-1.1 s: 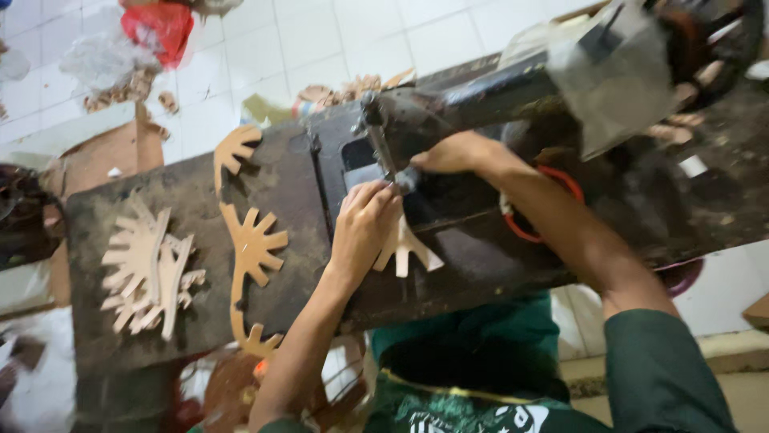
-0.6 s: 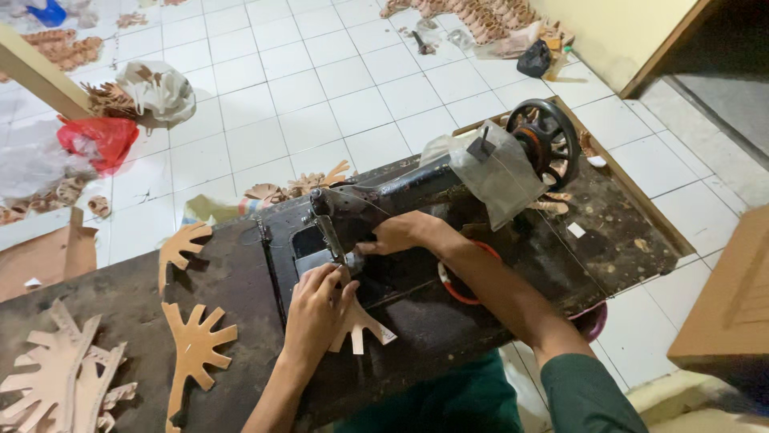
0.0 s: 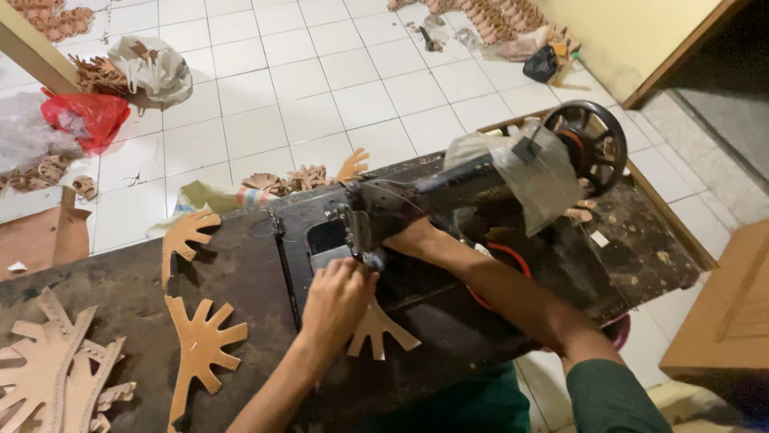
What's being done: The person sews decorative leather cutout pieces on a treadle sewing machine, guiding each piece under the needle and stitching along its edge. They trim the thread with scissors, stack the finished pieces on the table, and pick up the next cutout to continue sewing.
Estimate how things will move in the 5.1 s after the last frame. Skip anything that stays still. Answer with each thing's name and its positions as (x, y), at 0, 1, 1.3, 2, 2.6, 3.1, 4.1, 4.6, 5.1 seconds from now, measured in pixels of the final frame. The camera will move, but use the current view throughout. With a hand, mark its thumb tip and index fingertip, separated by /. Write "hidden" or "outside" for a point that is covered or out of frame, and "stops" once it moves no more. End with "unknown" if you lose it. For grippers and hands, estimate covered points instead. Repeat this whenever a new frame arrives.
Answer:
tan fringed leather cutout: (352, 166) (360, 173) (359, 172) (368, 168) (363, 169) (359, 173) (374, 177) stops
left hand: (376, 277)/(365, 269) (373, 290)/(362, 275) (372, 293)/(362, 271) (374, 279)/(359, 265) (374, 295)/(362, 271) (371, 305)/(358, 273) (373, 308)/(357, 275) stops
right hand: (372, 235)/(363, 217) (395, 253)/(398, 250) (373, 243)/(388, 238) (371, 233)/(390, 231) (371, 242)/(388, 242) (365, 242)/(384, 246) (373, 230)/(371, 227) (365, 225)/(358, 209) (362, 220)/(357, 200)

